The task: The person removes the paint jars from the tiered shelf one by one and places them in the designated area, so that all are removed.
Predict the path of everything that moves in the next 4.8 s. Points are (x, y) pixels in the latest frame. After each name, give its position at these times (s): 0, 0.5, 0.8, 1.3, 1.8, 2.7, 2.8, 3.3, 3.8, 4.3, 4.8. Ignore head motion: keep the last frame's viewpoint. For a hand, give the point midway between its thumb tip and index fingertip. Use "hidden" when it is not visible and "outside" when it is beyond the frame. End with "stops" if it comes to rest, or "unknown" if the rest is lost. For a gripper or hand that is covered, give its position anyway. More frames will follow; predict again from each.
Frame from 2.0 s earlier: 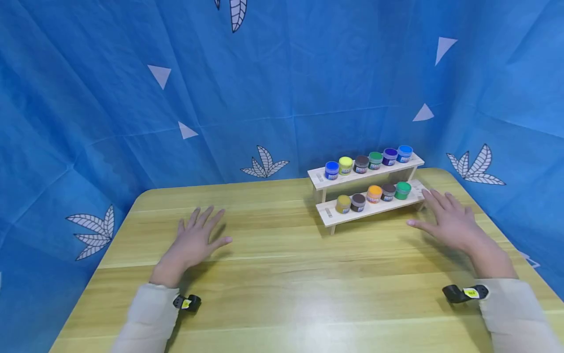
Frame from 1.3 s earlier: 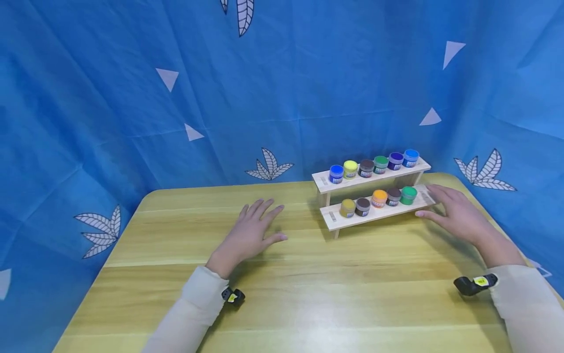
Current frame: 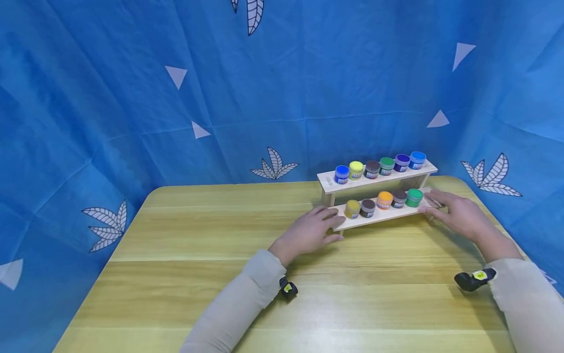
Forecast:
two-tier wooden shelf: (380, 192) (379, 194) (379, 198) (381, 206) (382, 212) stops
royal blue paint jar: (342, 175) (340, 176) (339, 178) (338, 182) (337, 188) (337, 187) (337, 187) (336, 188) (331, 187) (308, 184) (291, 191)
bright yellow paint jar: (356, 171) (355, 173) (354, 175) (354, 180) (353, 186) stops
dark brown paint jar: (372, 170) (371, 172) (370, 175) (372, 182) (372, 188) stops
dark green paint jar: (387, 166) (387, 169) (386, 173) (389, 180) (389, 187) stops
left hand: (346, 227) (343, 227) (338, 229) (334, 233) (330, 240) (338, 208) (339, 201) (343, 185) (337, 182) (314, 180) (297, 187)
right hand: (422, 200) (423, 207) (425, 214) (432, 230) (434, 237) (426, 234) stops

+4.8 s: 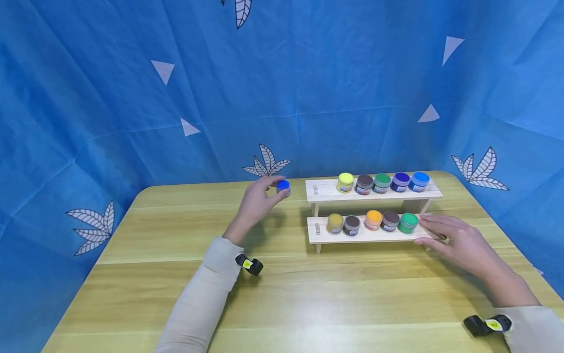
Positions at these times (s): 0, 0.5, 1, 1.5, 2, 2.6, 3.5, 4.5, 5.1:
royal blue paint jar: (283, 188) (279, 196) (281, 204) stops
bright yellow paint jar: (345, 182) (345, 182) (345, 182) (345, 182) (345, 182) (345, 182) (345, 182) (343, 181) (327, 178)
left hand: (290, 185) (286, 192) (286, 200) (285, 203) (285, 203) (287, 190) (338, 177) (350, 178) (333, 175)

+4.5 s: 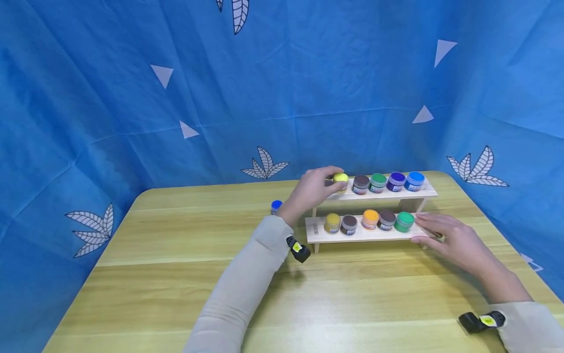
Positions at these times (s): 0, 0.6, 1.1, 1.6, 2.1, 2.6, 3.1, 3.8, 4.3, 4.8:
bright yellow paint jar: (340, 181) (324, 179) (304, 182) (283, 189) (270, 192) (263, 197) (263, 204) stops
left hand: (346, 178) (330, 175) (310, 179) (291, 186) (277, 189) (269, 193) (269, 200) (270, 202) (272, 192) (301, 182)

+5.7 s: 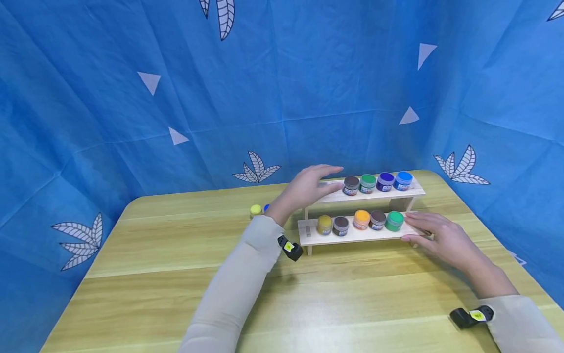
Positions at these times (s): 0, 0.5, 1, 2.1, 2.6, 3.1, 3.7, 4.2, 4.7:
dark brown paint jar: (351, 185) (351, 185) (351, 184) (313, 184) (289, 187) (269, 191) (252, 197) (242, 199) (239, 203)
left hand: (345, 177) (356, 179) (357, 182) (320, 182) (297, 184) (277, 189) (259, 194) (249, 194) (245, 199)

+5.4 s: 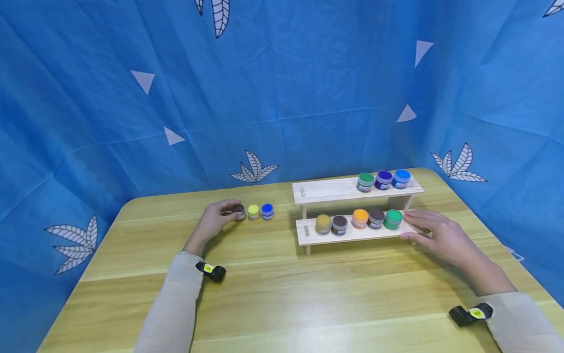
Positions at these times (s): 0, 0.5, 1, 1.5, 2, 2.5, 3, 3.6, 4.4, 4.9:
dark green paint jar: (365, 182) (365, 182) (365, 182) (365, 182) (365, 182) (365, 182) (365, 182) (365, 183) (359, 182) (343, 178)
left hand: (244, 207) (244, 209) (244, 202) (261, 189) (296, 179) (329, 177) (354, 175) (372, 174) (366, 177) (350, 174)

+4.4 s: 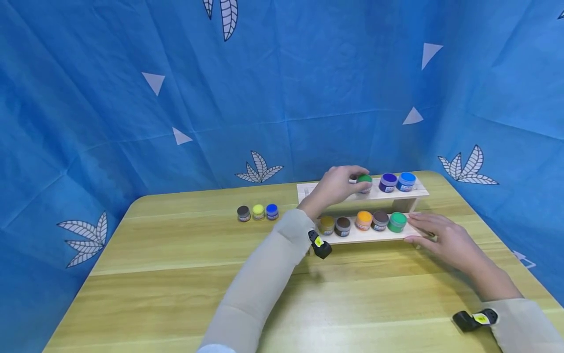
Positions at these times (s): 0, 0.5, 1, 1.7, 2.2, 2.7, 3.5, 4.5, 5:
dark green paint jar: (364, 183) (347, 179) (325, 180) (292, 192) (269, 202) (253, 205) (233, 204) (227, 212) (227, 214)
left hand: (371, 179) (354, 175) (332, 175) (299, 188) (277, 198) (260, 199) (239, 199) (232, 207) (233, 209)

